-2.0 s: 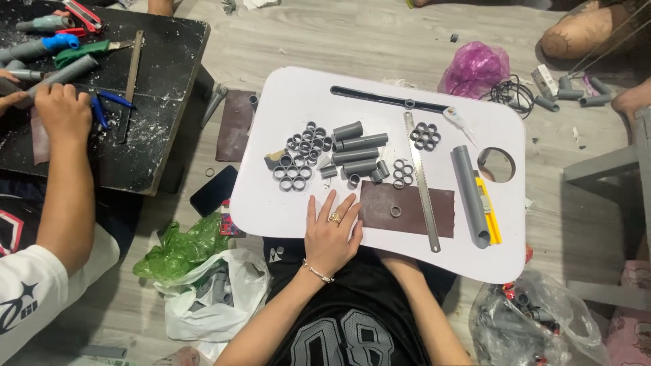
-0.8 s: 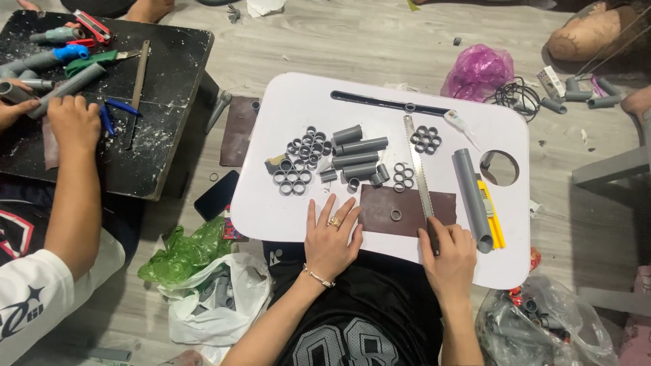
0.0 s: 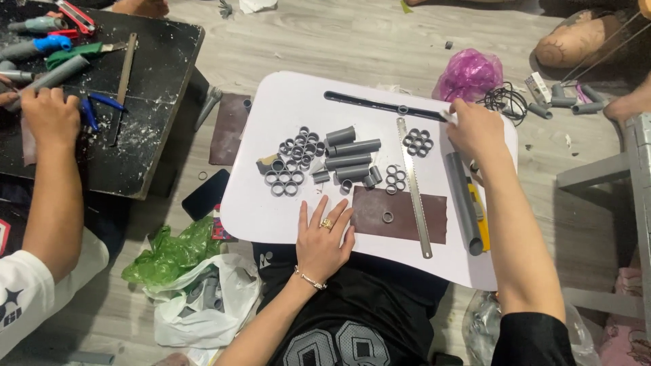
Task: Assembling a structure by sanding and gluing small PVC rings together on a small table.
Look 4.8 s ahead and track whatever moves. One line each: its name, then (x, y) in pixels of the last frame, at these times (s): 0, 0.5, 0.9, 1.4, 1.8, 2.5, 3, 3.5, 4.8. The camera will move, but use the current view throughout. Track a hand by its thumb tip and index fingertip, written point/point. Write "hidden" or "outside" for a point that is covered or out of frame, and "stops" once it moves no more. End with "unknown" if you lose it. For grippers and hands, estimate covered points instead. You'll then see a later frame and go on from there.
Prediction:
small white glue bottle: (451, 118) (454, 107) (417, 162) (358, 218) (371, 202) (401, 173) (405, 181) (433, 197) (417, 208)
small cluster of gray PVC rings: (395, 179) (395, 179) (395, 179) (395, 179) (395, 179) (395, 179) (395, 179) (395, 179) (393, 213)
left hand: (351, 226)/(352, 209) (355, 227)/(355, 210) (360, 230)/(353, 202) (357, 229)/(360, 217) (372, 209)/(376, 200) (397, 184)/(393, 194) (390, 186)/(382, 197) (382, 231)/(380, 215) (379, 229)/(382, 213)
right hand: (452, 126)/(454, 112) (455, 109)/(454, 98) (418, 173)/(408, 164) (372, 237)/(359, 205) (374, 216)/(373, 195) (399, 184)/(390, 184) (404, 184)/(395, 183) (419, 204)/(422, 199) (407, 213)/(409, 211)

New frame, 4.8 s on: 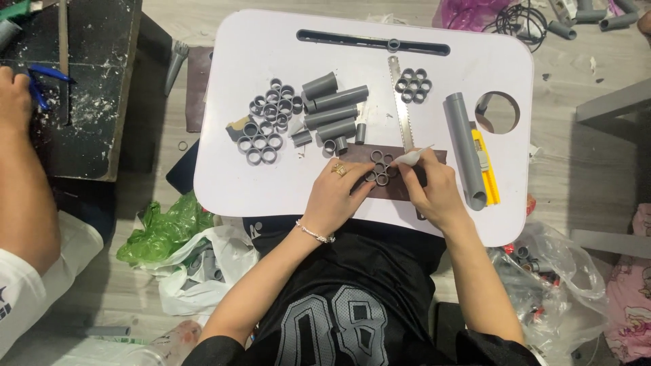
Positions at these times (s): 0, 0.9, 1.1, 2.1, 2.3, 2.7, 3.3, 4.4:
small white glue bottle: (411, 159) (377, 176) (379, 176) (368, 198) (362, 199) (362, 197) (371, 183) (381, 172)
small cluster of gray PVC rings: (381, 168) (357, 169) (342, 176) (328, 181) (325, 182) (327, 181) stops
single gray PVC ring: (370, 177) (308, 180) (307, 181) (321, 196) (324, 199) (324, 197) stops
left hand: (372, 183)/(374, 165) (309, 187)/(309, 170) (306, 190)/(305, 174) (320, 203)/(322, 196) (325, 202)/(325, 190) (327, 201)/(325, 185) (329, 205)/(315, 197) (328, 201)/(320, 196)
right hand: (402, 163)/(404, 161) (370, 180)/(371, 178) (366, 179)/(365, 175) (358, 201)/(360, 197) (353, 201)/(354, 197) (353, 198)/(352, 194) (361, 184)/(363, 181) (373, 182)/(369, 176)

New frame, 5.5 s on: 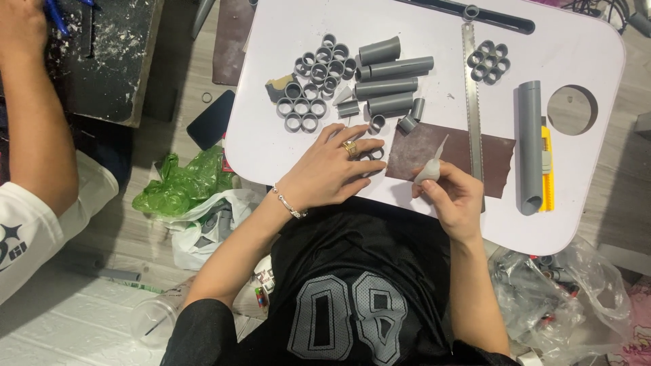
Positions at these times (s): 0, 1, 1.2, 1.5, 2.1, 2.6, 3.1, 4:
small white glue bottle: (430, 170) (465, 176) (468, 176) (471, 175) (451, 173) (445, 172) (440, 167) (406, 172)
small cluster of gray PVC rings: (370, 154) (359, 155) (359, 155) stops
left hand: (367, 181)/(382, 165) (367, 184)/(371, 155) (365, 182)/(368, 156) (364, 183)/(368, 157) (365, 180)/(369, 158) (364, 179)/(366, 142) stops
right hand: (424, 178)/(418, 177) (469, 183)/(447, 171) (473, 184)/(452, 171) (479, 182)/(459, 167) (454, 176)/(446, 164) (441, 174)/(441, 162) (445, 165)/(432, 159) (411, 165)/(403, 165)

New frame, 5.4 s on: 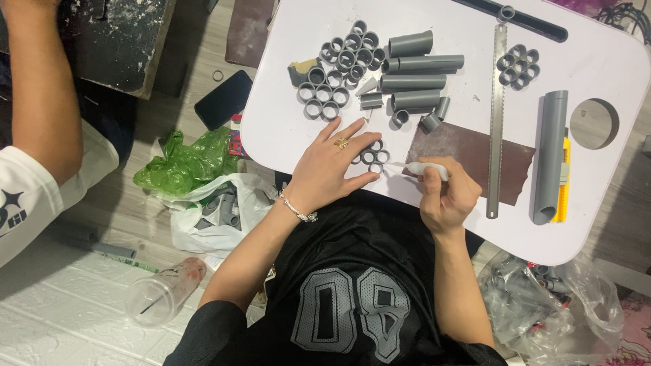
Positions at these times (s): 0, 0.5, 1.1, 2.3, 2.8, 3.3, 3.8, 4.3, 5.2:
small white glue bottle: (425, 169) (425, 168) (440, 168) (434, 170) (427, 171) stops
left hand: (379, 175)/(379, 134) (379, 175)/(379, 134) (379, 177)/(380, 135) (381, 184)/(385, 156) (382, 184)/(383, 164) (380, 183)/(386, 145) stops
right hand: (430, 164)/(420, 163) (428, 162)/(418, 162) (447, 160)/(432, 163) (441, 158)/(427, 165) (432, 162)/(422, 167) stops

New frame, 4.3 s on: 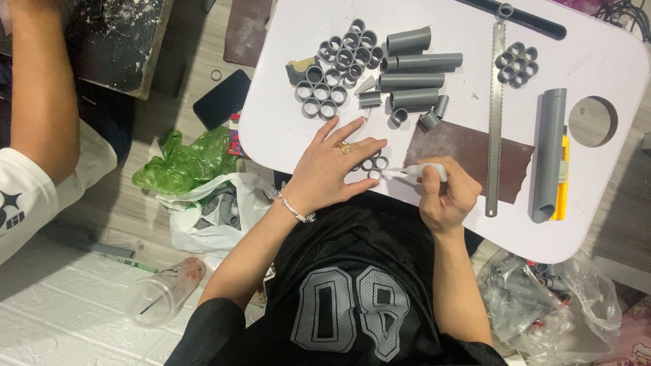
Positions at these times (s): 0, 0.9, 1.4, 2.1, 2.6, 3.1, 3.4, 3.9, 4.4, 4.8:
small white glue bottle: (423, 171) (426, 170) (425, 170) (425, 172) (424, 172) (448, 169) (461, 166) (465, 164) (443, 175) (426, 178)
small cluster of gray PVC rings: (373, 161) (374, 160) (374, 160) (374, 161) (374, 162) (373, 162) (376, 171) (379, 181) (378, 177) (378, 175)
single gray PVC ring: (374, 175) (375, 173) (375, 174) (374, 175) (374, 176) (374, 176) (377, 186) (379, 195) (377, 191) (376, 189)
left hand: (379, 182)/(385, 142) (380, 183)/(384, 142) (379, 182)/(384, 142) (379, 182)/(383, 143) (379, 183)/(383, 144) (377, 183)/(385, 142) (378, 194)/(391, 150) (379, 204)/(394, 161) (377, 200)/(392, 157) (377, 197)/(392, 154)
right hand: (428, 163)/(417, 167) (429, 163)/(417, 166) (429, 163)/(417, 167) (429, 163)/(417, 167) (427, 164)/(416, 168) (462, 159)/(441, 163) (480, 158)/(454, 160) (485, 156)/(458, 158) (452, 163)/(434, 172) (430, 168)/(418, 174)

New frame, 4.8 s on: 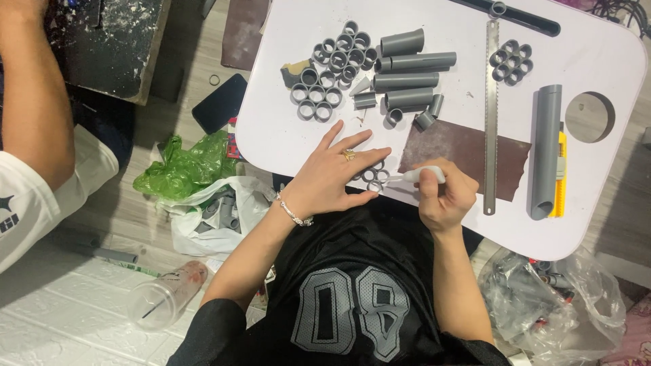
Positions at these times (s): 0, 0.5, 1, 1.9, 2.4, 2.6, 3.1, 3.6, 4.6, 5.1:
small white glue bottle: (422, 175) (419, 176) (418, 176) (448, 159) (459, 156) (459, 154) (451, 167) (426, 190) (420, 187) (427, 186)
right hand: (426, 165)/(414, 171) (422, 166)/(411, 173) (420, 165)/(410, 171) (460, 148)/(436, 161) (481, 145)/(452, 150) (479, 144)/(452, 148) (468, 155)/(442, 162) (432, 180)/(416, 182) (423, 178)/(410, 181) (435, 177)/(419, 181)

